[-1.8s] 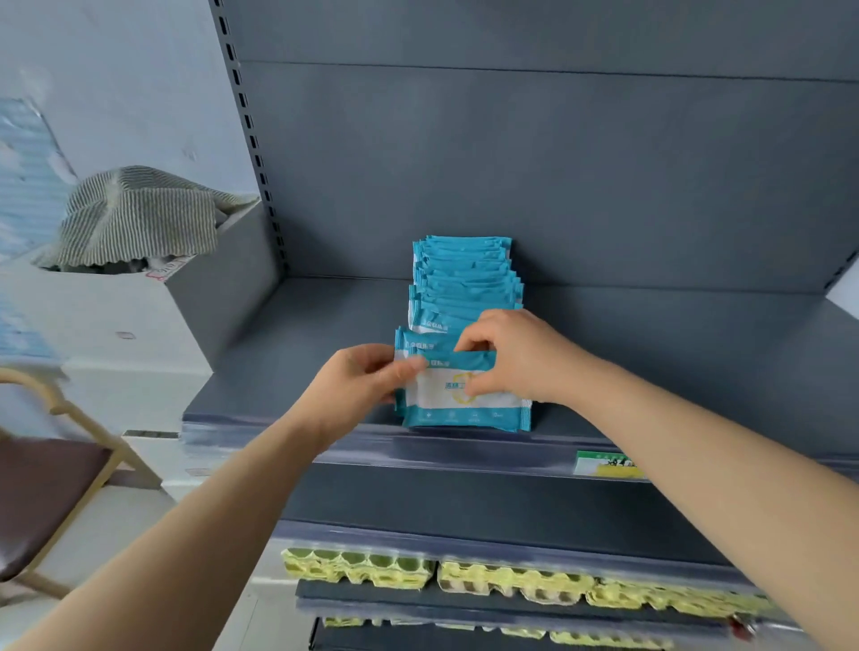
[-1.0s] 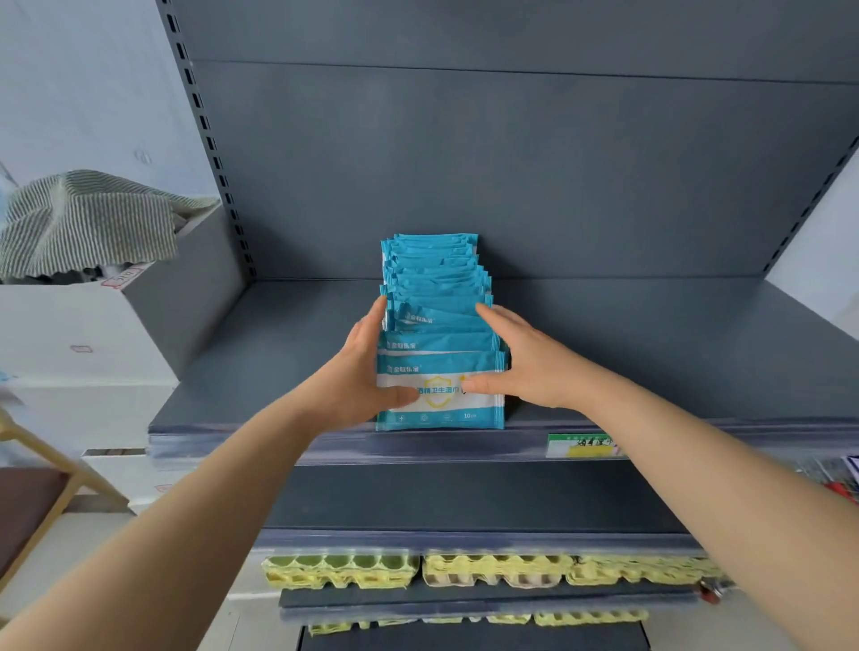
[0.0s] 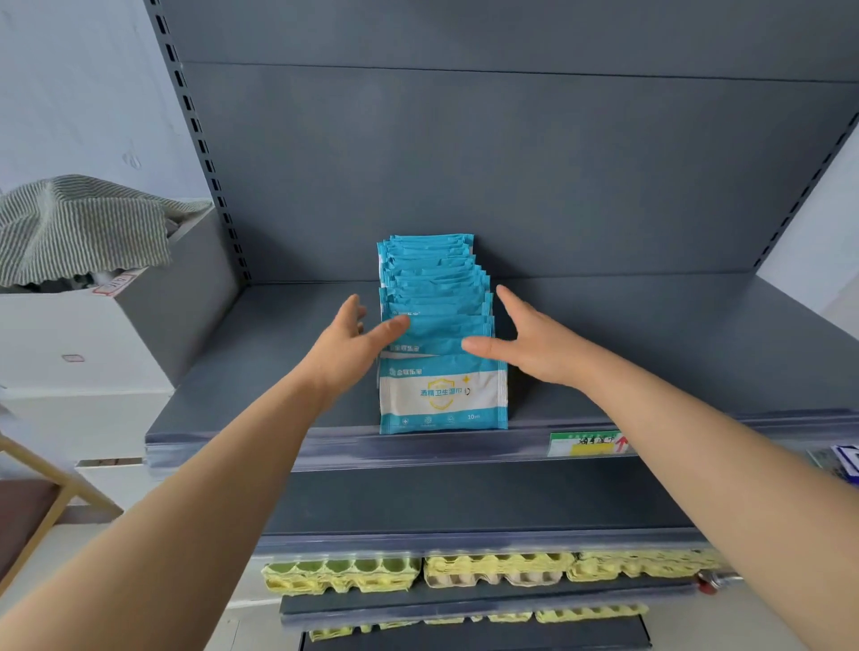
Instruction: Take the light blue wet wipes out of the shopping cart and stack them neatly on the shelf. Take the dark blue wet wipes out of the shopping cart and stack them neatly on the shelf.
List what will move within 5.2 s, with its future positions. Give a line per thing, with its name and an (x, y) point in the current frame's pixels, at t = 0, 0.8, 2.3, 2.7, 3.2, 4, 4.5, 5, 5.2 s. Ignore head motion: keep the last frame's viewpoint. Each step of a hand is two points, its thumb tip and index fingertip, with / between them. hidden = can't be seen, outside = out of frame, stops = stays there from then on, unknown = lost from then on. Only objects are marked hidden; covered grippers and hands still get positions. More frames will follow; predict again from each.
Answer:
left hand: (406, 314)/(365, 294) (402, 274)/(406, 274) (421, 389)/(406, 311) (418, 392)/(399, 321) (416, 369)/(400, 305) outside outside outside outside
right hand: (466, 341)/(481, 284) (445, 267)/(459, 250) (450, 385)/(440, 316) (445, 397)/(451, 319) (459, 373)/(479, 299) outside outside outside outside

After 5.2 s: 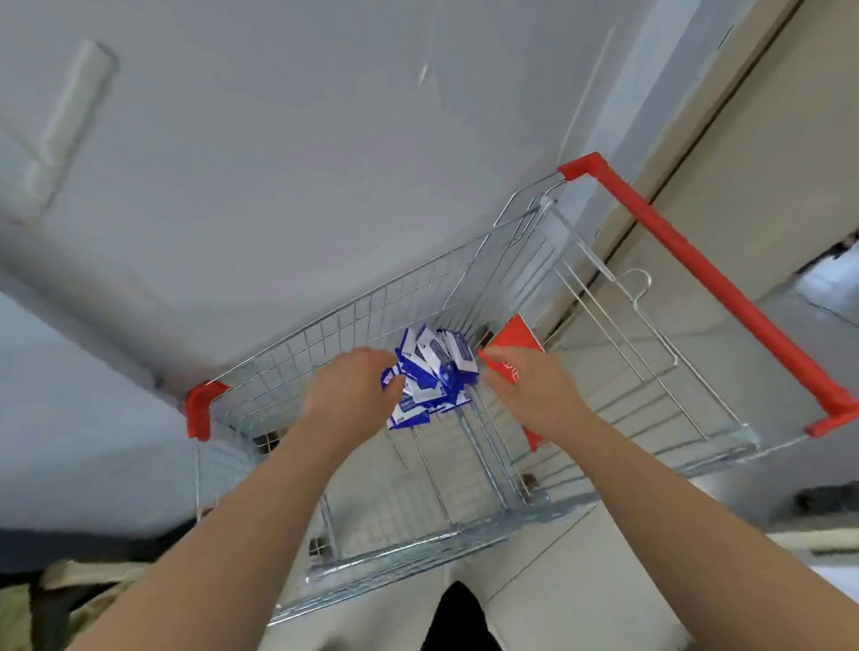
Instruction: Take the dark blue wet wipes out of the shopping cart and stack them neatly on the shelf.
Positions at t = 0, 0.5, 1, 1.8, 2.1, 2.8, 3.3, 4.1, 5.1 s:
bunch of dark blue wipes packs: hidden (435, 346) (422, 361) (404, 370) (398, 374) (391, 360) (269, 499) hidden hidden
bunch of dark blue wipes packs: hidden (460, 340) (458, 350) (447, 361) (445, 360) (452, 330) (373, 360) hidden hidden
left hand: (403, 372)/(394, 363) (434, 343)/(412, 348) (408, 362)/(400, 358) (389, 360)/(372, 354) (382, 364)/(366, 357) (378, 346)/(372, 342) (230, 471)/(188, 462) unknown
right hand: (485, 372)/(483, 362) (467, 350)/(463, 343) (461, 354)/(457, 353) (448, 368)/(450, 355) (439, 370)/(452, 354) (455, 338)/(458, 314) (375, 359)/(361, 314) unknown

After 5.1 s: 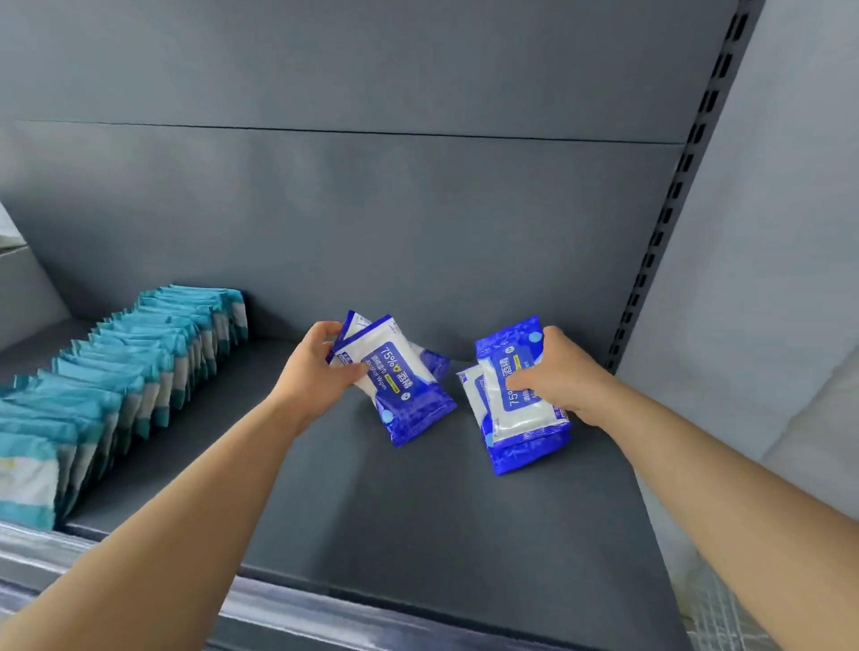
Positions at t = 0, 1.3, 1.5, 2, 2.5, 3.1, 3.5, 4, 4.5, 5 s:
bunch of dark blue wipes packs: (396, 377) (318, 366) (314, 350) (338, 327) (347, 322) (354, 324) (342, 325) (295, 300) (295, 300) (352, 304)
bunch of dark blue wipes packs: (517, 393) (467, 413) (467, 413) (467, 413) (467, 413) (467, 405) (465, 354) (420, 340) (402, 337) (425, 335)
left hand: (366, 368)/(355, 337) (351, 345)/(356, 334) (337, 334)/(338, 328) (360, 353)/(345, 339) (380, 343)/(361, 329) (376, 332)/(352, 325) (367, 333)/(337, 313) (382, 347)/(369, 329) (370, 335)/(379, 322) (353, 364)/(350, 350)
right hand: (504, 384)/(524, 360) (415, 343)/(421, 324) (423, 341)/(428, 342) (435, 340)/(423, 334) (423, 336)/(421, 318) (461, 401)/(502, 398) (475, 359)/(482, 348) (439, 346)/(447, 337) (432, 335)/(433, 325) (466, 339)/(474, 322)

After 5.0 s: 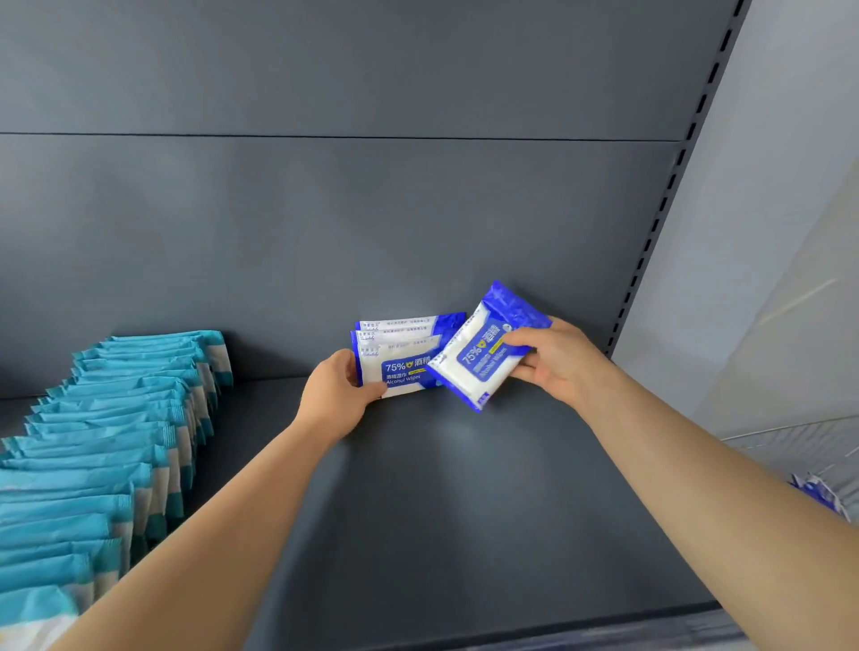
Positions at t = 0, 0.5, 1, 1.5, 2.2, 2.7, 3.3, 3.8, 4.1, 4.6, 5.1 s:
bunch of dark blue wipes packs: (407, 328) (405, 327) (409, 332) (424, 333) stops
bunch of dark blue wipes packs: (481, 346) (422, 368) (409, 366) (442, 395) hidden hidden hidden hidden hidden hidden hidden
bunch of dark blue wipes packs: hidden hidden hidden hidden hidden hidden (845, 489) (816, 498) (813, 494) (791, 501) (783, 504)
bunch of dark blue wipes packs: hidden hidden hidden hidden hidden hidden outside outside outside (840, 489) (844, 507)
left hand: (380, 390)/(371, 375) (410, 385)/(375, 366) (382, 377)/(370, 345) (438, 357)/(418, 316) outside outside (842, 485)/(821, 478) (800, 496)/(796, 495) (818, 494)/(792, 494) (791, 504)/(782, 495) (778, 503)/(769, 497)
right hand: (501, 341)/(502, 324) (449, 371)/(461, 361) (442, 371)/(451, 356) (515, 368)/(521, 335) outside outside outside (848, 507)/(834, 497) (854, 510)/(838, 506) (827, 503)/(837, 502) (831, 518)/(828, 514)

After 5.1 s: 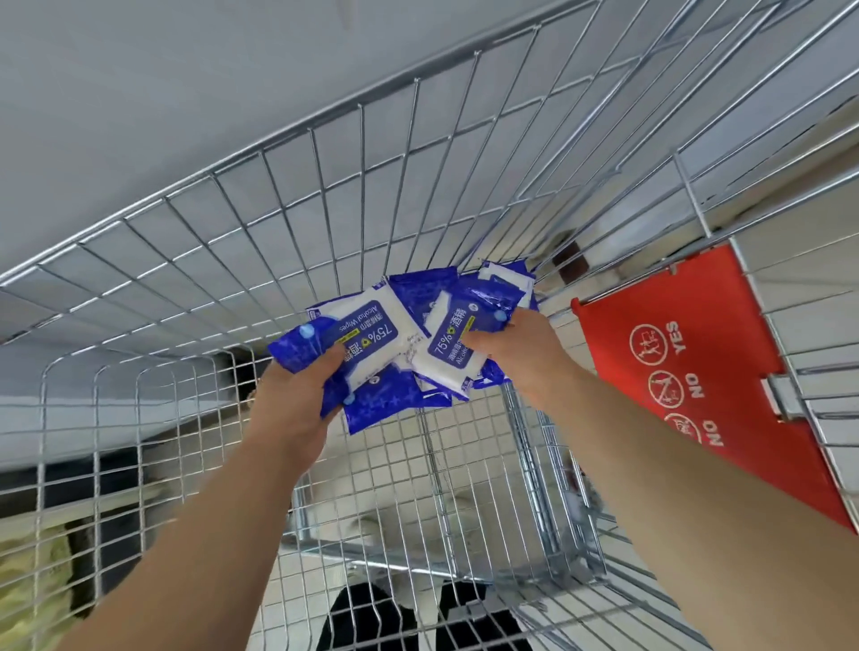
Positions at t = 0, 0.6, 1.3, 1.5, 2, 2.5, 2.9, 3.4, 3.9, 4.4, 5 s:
bunch of dark blue wipes packs: (352, 346) (301, 361) hidden hidden hidden hidden hidden hidden hidden hidden hidden
bunch of dark blue wipes packs: (463, 333) (443, 348) hidden hidden hidden hidden hidden hidden hidden hidden hidden
left hand: (341, 346)/(334, 331) (293, 363)/(288, 344) unknown

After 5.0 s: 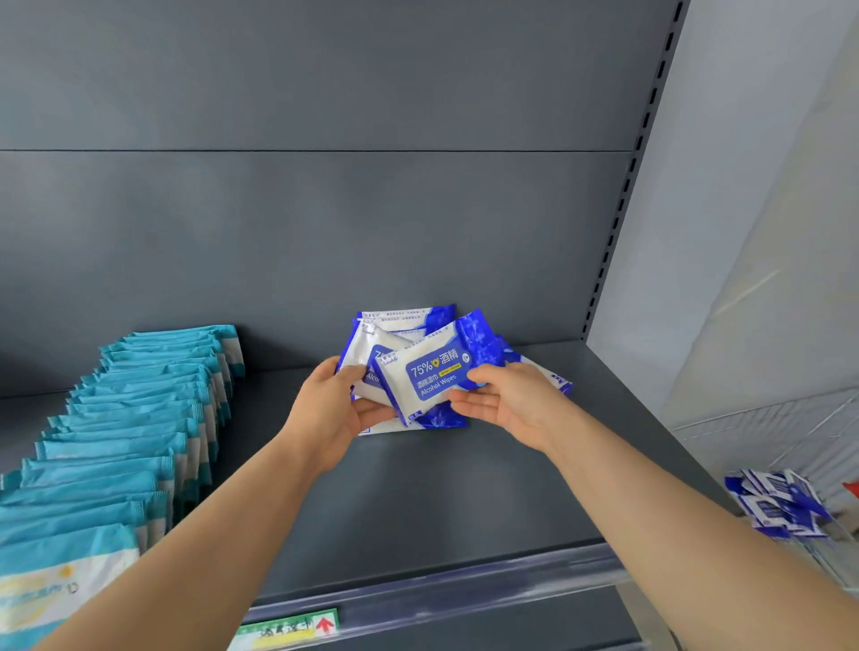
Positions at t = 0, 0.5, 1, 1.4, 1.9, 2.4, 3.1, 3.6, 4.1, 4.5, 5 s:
bunch of dark blue wipes packs: (416, 421) (416, 421) (416, 421) (402, 330) (392, 331) (392, 327) (402, 336) (401, 343) (397, 337) (404, 332) (408, 330)
bunch of dark blue wipes packs: (423, 370) (407, 393) (408, 393) (403, 366) (379, 355) (376, 349) (378, 368) (375, 376) (367, 357) (405, 346) (411, 345)
bunch of dark blue wipes packs: (540, 373) (500, 375) (511, 389) (496, 349) (441, 359) (535, 352) (447, 372) (440, 382) (429, 364) (413, 372) (417, 369)
left hand: (367, 370)/(374, 366) (388, 404)/(366, 390) (390, 405)/(362, 386) (391, 368)/(364, 349) (410, 376)/(366, 348) (401, 372)/(367, 343) (417, 389)/(363, 353) (401, 392)/(371, 350) (379, 366)/(351, 332) (400, 397)/(383, 343) (396, 393)/(379, 340)
right hand: (465, 376)/(458, 375) (494, 361)/(504, 364) (513, 386)/(536, 381) (495, 362)/(513, 344) (481, 372)/(490, 375) (537, 354)/(540, 353) (447, 367)/(463, 366) (440, 379)/(440, 350) (434, 373)/(454, 331) (412, 385)/(443, 289) (422, 386)/(429, 338)

